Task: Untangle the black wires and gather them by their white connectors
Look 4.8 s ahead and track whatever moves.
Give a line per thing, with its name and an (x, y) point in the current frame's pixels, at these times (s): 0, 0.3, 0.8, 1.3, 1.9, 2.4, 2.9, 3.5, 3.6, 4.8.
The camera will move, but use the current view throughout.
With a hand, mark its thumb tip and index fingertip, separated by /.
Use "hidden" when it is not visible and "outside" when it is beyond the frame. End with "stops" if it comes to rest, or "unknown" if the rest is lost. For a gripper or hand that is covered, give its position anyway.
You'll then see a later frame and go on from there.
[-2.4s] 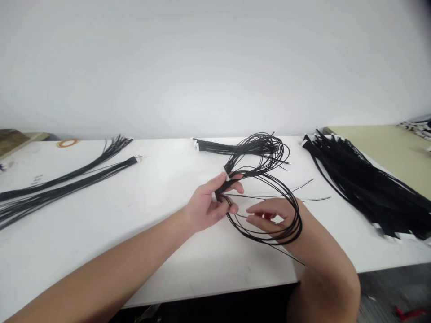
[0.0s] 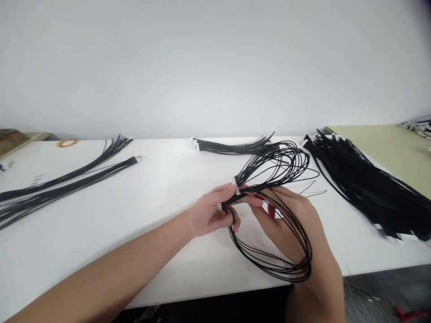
black wire bundle with white connectors: (268, 197) (266, 195) (257, 182) (264, 198) stops
left hand: (236, 185)/(250, 197) (233, 183)/(248, 191) (224, 173)/(238, 176) (242, 186)/(253, 198) (242, 186)/(253, 198) (242, 187)/(255, 200) (242, 190)/(255, 204) (243, 193)/(257, 207) (243, 193)/(257, 207) (245, 196)/(255, 209)
right hand: (259, 203)/(250, 201) (254, 199)/(251, 199) (306, 179)/(310, 166) (369, 187)/outside (316, 182)/(331, 169) (282, 194)/(282, 187) (281, 193)/(279, 195) (275, 193)/(274, 194) (275, 193)/(273, 194) (263, 199)/(257, 202)

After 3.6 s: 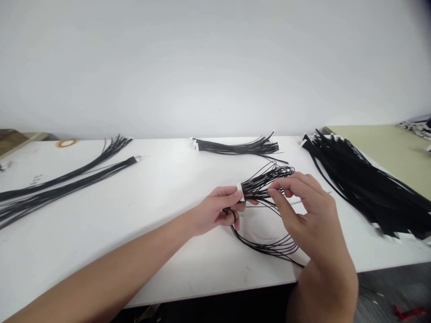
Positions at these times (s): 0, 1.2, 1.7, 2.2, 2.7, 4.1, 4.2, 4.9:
black wire bundle with white connectors: (263, 199) (262, 199) (263, 199) (259, 185) (260, 185) (265, 197) stops
left hand: (243, 192)/(256, 206) (244, 195)/(254, 208) (242, 191)/(250, 204) (228, 176)/(241, 183) (227, 175)/(241, 181) (240, 188)/(252, 199) stops
right hand: (274, 192)/(271, 193) (262, 198)/(256, 202) (261, 198)/(255, 200) (281, 188)/(281, 191) (251, 214)/(256, 224) (382, 179)/(382, 174) (351, 183)/(356, 178) (289, 197)/(289, 196)

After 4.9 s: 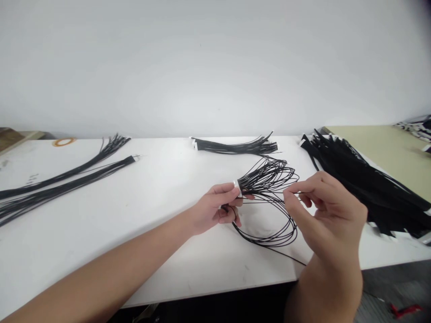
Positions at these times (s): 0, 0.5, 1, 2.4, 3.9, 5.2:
left hand: (241, 188)/(248, 199) (240, 188)/(248, 200) (242, 191)/(251, 203) (241, 190)/(248, 202) (237, 184)/(248, 189) (239, 187)/(252, 196)
right hand: (288, 196)/(288, 195) (284, 192)/(283, 188) (270, 197)/(265, 194) (260, 197)/(254, 196) (311, 186)/(306, 183) (277, 188)/(274, 190)

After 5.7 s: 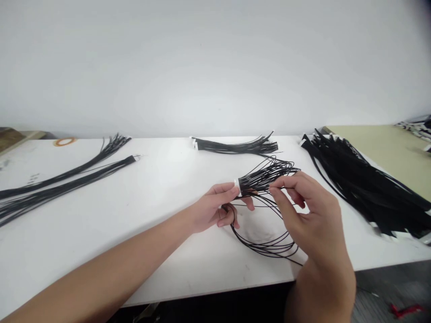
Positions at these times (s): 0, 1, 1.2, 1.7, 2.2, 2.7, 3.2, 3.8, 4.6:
black wire bundle with white connectors: (262, 197) (264, 196) (263, 196) (262, 195) (262, 194) (262, 191) (258, 189) (260, 193) (246, 176)
left hand: (240, 188)/(252, 199) (240, 191)/(252, 203) (240, 191)/(252, 203) (241, 191)/(253, 201) (241, 192)/(251, 200) (242, 192)/(241, 205) (238, 185)/(245, 198) (242, 189)/(248, 202) (217, 167)/(226, 169)
right hand: (277, 190)/(273, 190) (265, 200)/(256, 199) (264, 201)/(254, 202) (261, 198)/(258, 200) (259, 197)/(256, 200) (257, 197)/(255, 202) (255, 196)/(250, 195) (257, 196)/(250, 197) (293, 268)/(289, 280)

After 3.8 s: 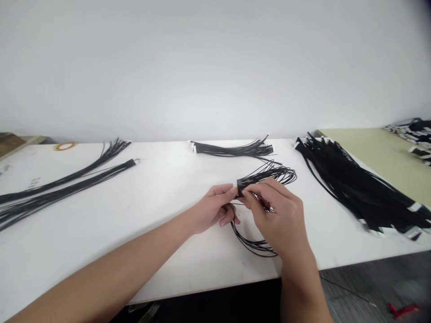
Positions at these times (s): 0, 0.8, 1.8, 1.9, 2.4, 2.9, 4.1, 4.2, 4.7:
black wire bundle with white connectors: (255, 192) (242, 177) (232, 168) (233, 168) (238, 173) (239, 175) (237, 178) stops
left hand: (239, 188)/(244, 201) (215, 169)/(224, 170) (205, 162)/(214, 166) (207, 161)/(216, 165) (216, 165)/(225, 171) (216, 164)/(225, 171) (218, 167)/(229, 174) stops
right hand: (252, 195)/(246, 197) (286, 262)/(283, 274) (265, 120)/(262, 124) (260, 132)/(258, 137) (238, 160)/(237, 165) (238, 161)/(237, 166) (234, 167)/(231, 171) stops

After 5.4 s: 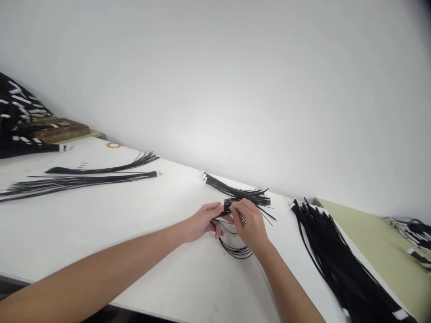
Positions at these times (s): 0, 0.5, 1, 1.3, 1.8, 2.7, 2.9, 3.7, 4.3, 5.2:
black wire bundle with white connectors: (234, 220) (234, 220) (234, 218) (234, 218) (235, 219) (237, 224) (238, 224) (237, 220) (238, 218) (244, 214)
left hand: (225, 203)/(230, 214) (225, 204)/(229, 213) (226, 204)/(230, 215) (227, 205)/(231, 216) (228, 205)/(229, 217) (220, 206)/(223, 191) (222, 213)/(229, 205) (228, 225)/(221, 222) (229, 224)/(223, 225) (229, 219)/(217, 221)
right hand: (234, 209)/(231, 211) (234, 209)/(230, 211) (231, 211)/(230, 211) (231, 210)/(229, 214) (231, 210)/(227, 215) (253, 198)/(254, 205) (262, 192)/(258, 204) (282, 196)/(274, 207) (297, 194)/(276, 204) (307, 196)/(283, 195)

